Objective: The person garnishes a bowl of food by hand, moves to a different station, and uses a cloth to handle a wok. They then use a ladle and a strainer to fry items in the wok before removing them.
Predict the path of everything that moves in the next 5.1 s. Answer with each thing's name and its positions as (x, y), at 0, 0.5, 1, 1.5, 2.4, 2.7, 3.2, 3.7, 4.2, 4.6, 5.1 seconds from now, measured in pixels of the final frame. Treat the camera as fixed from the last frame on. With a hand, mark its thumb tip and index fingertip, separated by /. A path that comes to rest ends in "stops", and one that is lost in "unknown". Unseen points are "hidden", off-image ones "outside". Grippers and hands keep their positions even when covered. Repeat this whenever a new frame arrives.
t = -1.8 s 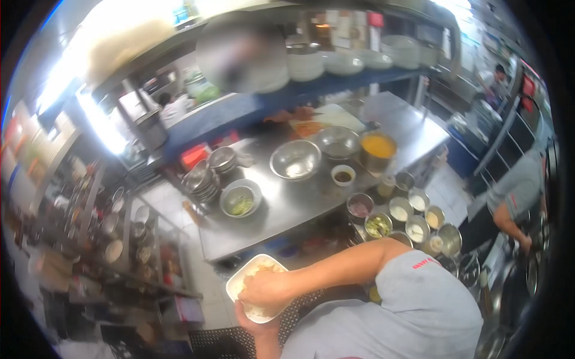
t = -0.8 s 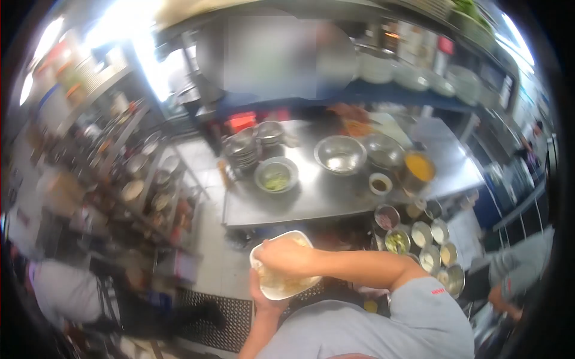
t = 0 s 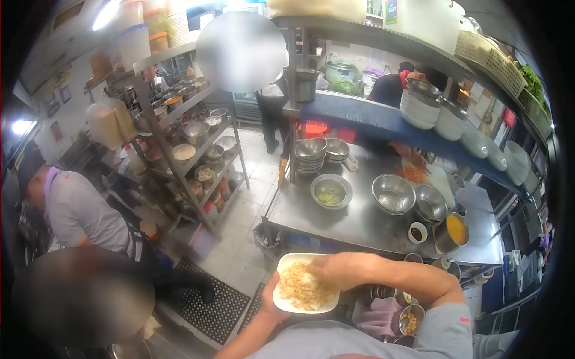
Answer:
white square bowl of rice: (306, 284) (310, 289) (315, 292) (323, 295) (369, 308) (387, 314) (408, 327) (414, 348) outside outside outside
left hand: (279, 274)/(303, 268) (282, 279)/(305, 274) (287, 283)/(312, 277) (294, 283)/(317, 279) (352, 289)/(368, 292) (374, 294)/(388, 299) (402, 303)/(408, 313) (416, 314)/(419, 326) (438, 335)/(435, 349) (442, 338)/(437, 351) (439, 337)/(433, 348)
right hand: (330, 283)/(315, 271) (328, 280)/(314, 276) (326, 277)/(316, 275) (328, 283)/(324, 273) (387, 310)/(385, 298) (405, 315)/(405, 308) (420, 329)/(425, 314) (459, 352)/(459, 327) unknown

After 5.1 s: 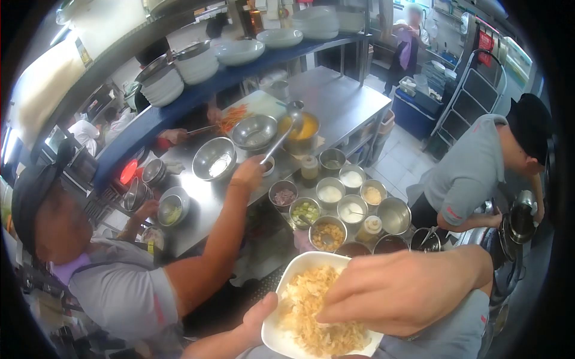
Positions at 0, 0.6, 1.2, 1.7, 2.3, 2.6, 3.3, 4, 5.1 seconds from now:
white square bowl of rice: (323, 308) (313, 309) (292, 289) (299, 280) (296, 277) (294, 277) (294, 280) (307, 281) (270, 283)
left hand: (270, 292)/(314, 284) (257, 292)/(303, 285) (253, 275)/(284, 267) (267, 269)/(292, 260) (263, 270)/(288, 261) (261, 271)/(287, 260) (262, 274)/(287, 265) (264, 263)/(297, 258) (236, 285)/(255, 272)
right hand: (363, 313)/(335, 320) (351, 325)/(315, 328) (302, 296)/(308, 291) (313, 276)/(310, 261) (304, 267)/(308, 265) (301, 268)/(302, 263) (304, 269)/(298, 264) (311, 274)/(294, 267) (261, 288)/(254, 282)

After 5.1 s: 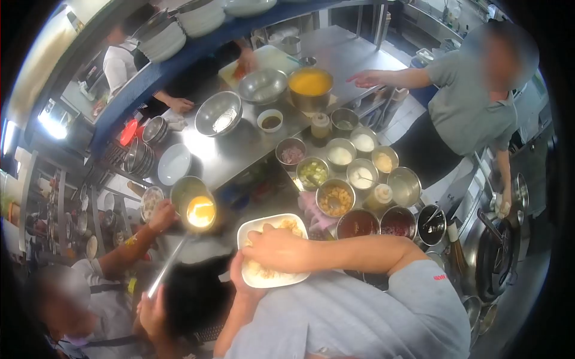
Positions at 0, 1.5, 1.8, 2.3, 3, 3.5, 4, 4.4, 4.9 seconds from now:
white square bowl of rice: (273, 250) (233, 244) (214, 242) (179, 233) (182, 222) (177, 227) (174, 234) (173, 235) (174, 254)
left hand: (237, 253)/(258, 238) (201, 254)/(219, 233) (184, 246)/(200, 226) (155, 240)/(168, 220) (161, 236)/(173, 217) (167, 238)/(172, 224) (161, 248)/(168, 230) (158, 249)/(168, 230) (146, 270)/(170, 249)
right hand: (264, 258)/(257, 250) (225, 249)/(220, 244) (196, 241)/(194, 236) (157, 228)/(164, 225) (179, 219)/(181, 214) (182, 238)/(174, 211) (162, 226)/(161, 216) (158, 227)/(156, 218) (130, 239)/(119, 244)

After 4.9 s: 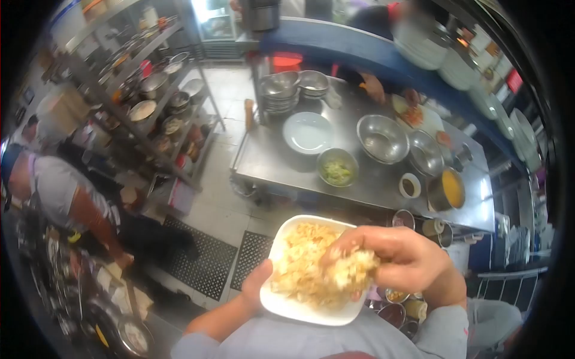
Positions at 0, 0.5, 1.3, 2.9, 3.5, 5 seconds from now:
white square bowl of rice: (318, 270) (314, 262) (309, 251) (374, 189) stops
right hand: (368, 276)/(333, 259) (357, 322)/(345, 316) (338, 257)/(320, 253) (386, 203)/(386, 209) (393, 185)/(392, 182) (213, 118)/(214, 117)

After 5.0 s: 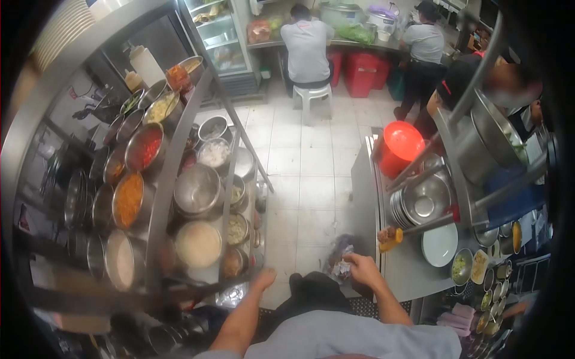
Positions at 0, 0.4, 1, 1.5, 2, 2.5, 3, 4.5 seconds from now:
left hand: (278, 275)/(275, 272) (318, 163)/(320, 162) (274, 157)/(272, 160) (330, 73)/(331, 76) (332, 75)/(331, 77) (371, 59)/(371, 62) (386, 63)/(386, 68) (482, 117)/(486, 113)
right hand: (351, 265)/(347, 259) (334, 206)/(334, 210) (343, 107)/(347, 108) (361, 111)/(361, 118) (377, 84)/(378, 85) (385, 53)/(385, 59) (393, 59)/(392, 61) (463, 179)/(462, 182)

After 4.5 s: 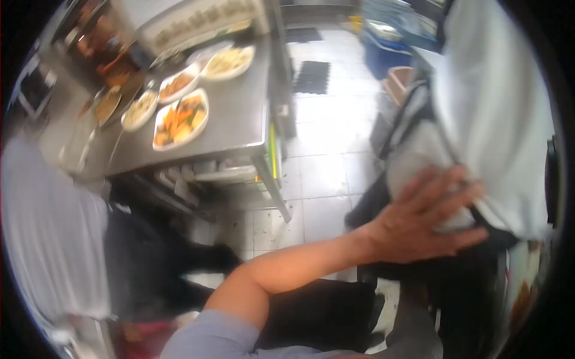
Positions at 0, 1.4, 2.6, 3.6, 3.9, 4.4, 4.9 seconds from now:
left hand: (453, 245)/(479, 232) (365, 114)/(364, 85) (370, 132)/(376, 95) unknown
right hand: (407, 229)/(410, 229) (395, 175)/(396, 175) (415, 226)/(411, 218) unknown

